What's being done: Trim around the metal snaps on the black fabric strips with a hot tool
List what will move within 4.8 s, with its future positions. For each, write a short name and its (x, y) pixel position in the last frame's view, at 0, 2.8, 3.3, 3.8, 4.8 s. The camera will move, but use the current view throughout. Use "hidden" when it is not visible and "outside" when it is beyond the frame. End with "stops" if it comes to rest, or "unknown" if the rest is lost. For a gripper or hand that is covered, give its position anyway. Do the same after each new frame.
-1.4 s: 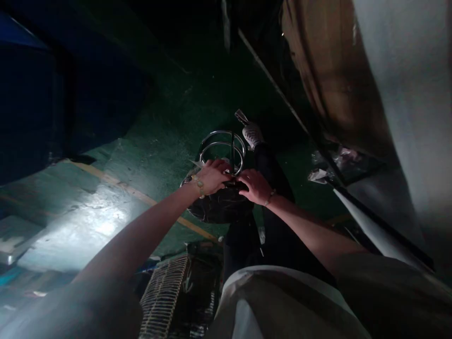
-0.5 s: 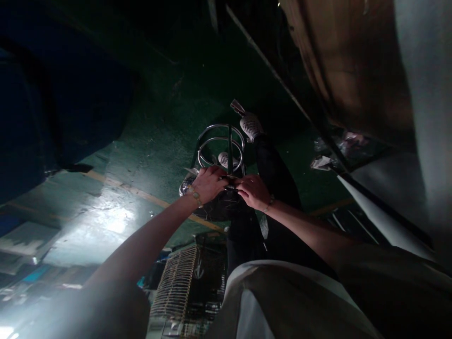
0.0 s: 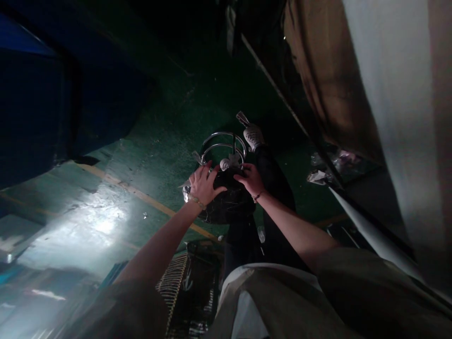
black round stool with chrome base: (221, 190) outside hidden hidden hidden

